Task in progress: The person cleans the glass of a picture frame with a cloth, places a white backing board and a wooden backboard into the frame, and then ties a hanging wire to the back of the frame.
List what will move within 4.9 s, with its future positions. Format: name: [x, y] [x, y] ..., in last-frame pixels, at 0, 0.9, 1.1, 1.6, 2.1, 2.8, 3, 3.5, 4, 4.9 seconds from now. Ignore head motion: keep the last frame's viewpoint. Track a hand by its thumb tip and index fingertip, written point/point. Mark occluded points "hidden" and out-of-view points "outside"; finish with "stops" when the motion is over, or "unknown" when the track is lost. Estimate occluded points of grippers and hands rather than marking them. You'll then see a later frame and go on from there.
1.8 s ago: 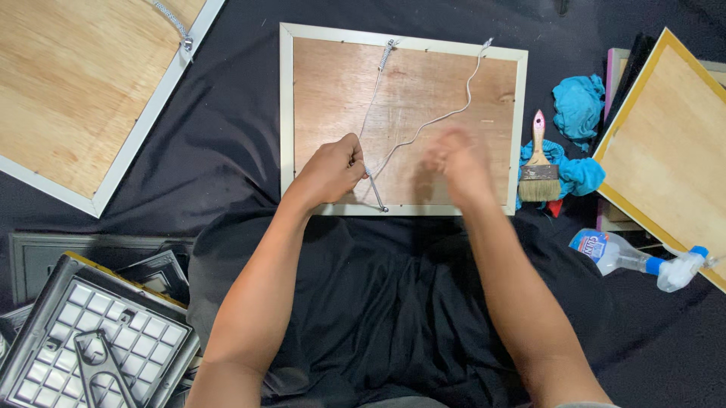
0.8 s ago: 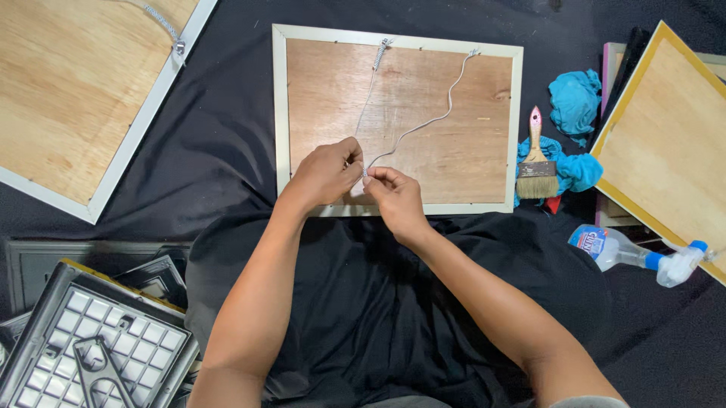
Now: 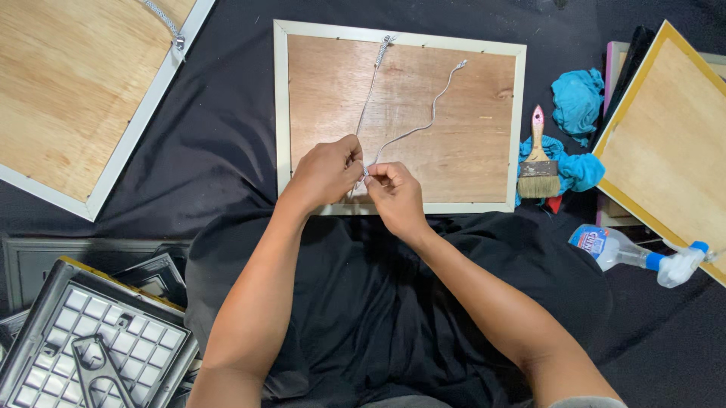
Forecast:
right hand: [366, 181]/[369, 172] [380, 176]/[388, 188] [497, 109]/[490, 116] [372, 176]/[375, 174] [372, 171]/[372, 167] [359, 186]/[365, 186] [365, 182]/[368, 175] [383, 179]/[382, 179] [528, 105]/[509, 103] [362, 183]/[363, 173]

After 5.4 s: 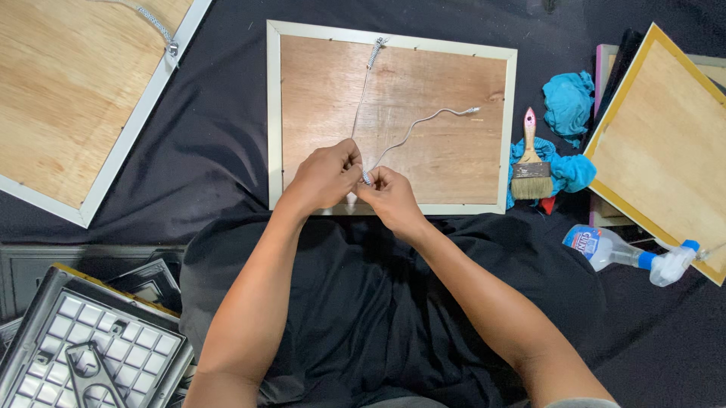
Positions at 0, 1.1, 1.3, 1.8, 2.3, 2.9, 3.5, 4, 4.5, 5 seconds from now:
left hand: [357, 166]/[354, 167] [353, 163]/[350, 166] [352, 161]/[348, 164] [347, 160]/[341, 157] [347, 162]/[341, 160] [353, 166]/[347, 164] [351, 174]/[347, 175] stops
right hand: [355, 185]/[365, 188] [455, 136]/[445, 141] [482, 117]/[476, 103] [362, 180]/[365, 173] [354, 188]/[358, 180] [355, 183]/[354, 190] [353, 187]/[355, 191] [356, 186]/[358, 190] [356, 187]/[359, 185] [359, 188]/[362, 182]

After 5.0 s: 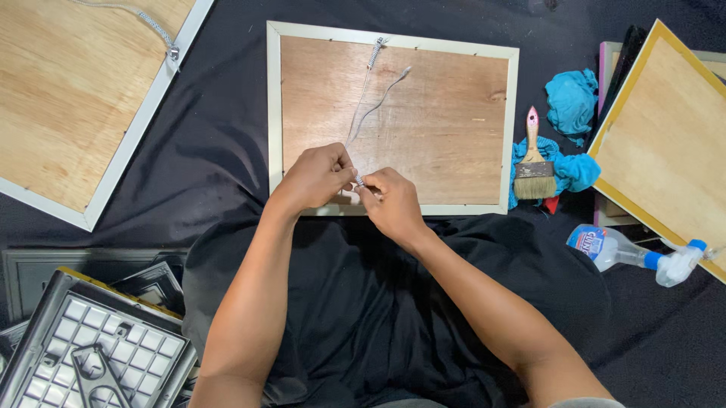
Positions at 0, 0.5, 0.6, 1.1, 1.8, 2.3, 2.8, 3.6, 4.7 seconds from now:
white hanging cord: [358, 179] [364, 180] [363, 179] [368, 182] [366, 179] [377, 189] [377, 181] [378, 200] [358, 184]
left hand: [355, 170]/[347, 174] [357, 173]/[349, 175] [358, 172]/[349, 175] [362, 172]/[353, 176] [359, 171]/[351, 173] [369, 178]/[363, 181] [368, 176]/[363, 176] [377, 187]/[371, 187] [354, 175]/[347, 174]
right hand: [359, 189]/[362, 183] [376, 187]/[378, 192] [382, 187]/[384, 192] [407, 147]/[412, 145] [372, 169]/[373, 174] [463, 112]/[459, 111] [384, 192]/[384, 181] [371, 220]/[372, 196] [363, 194]/[366, 191]

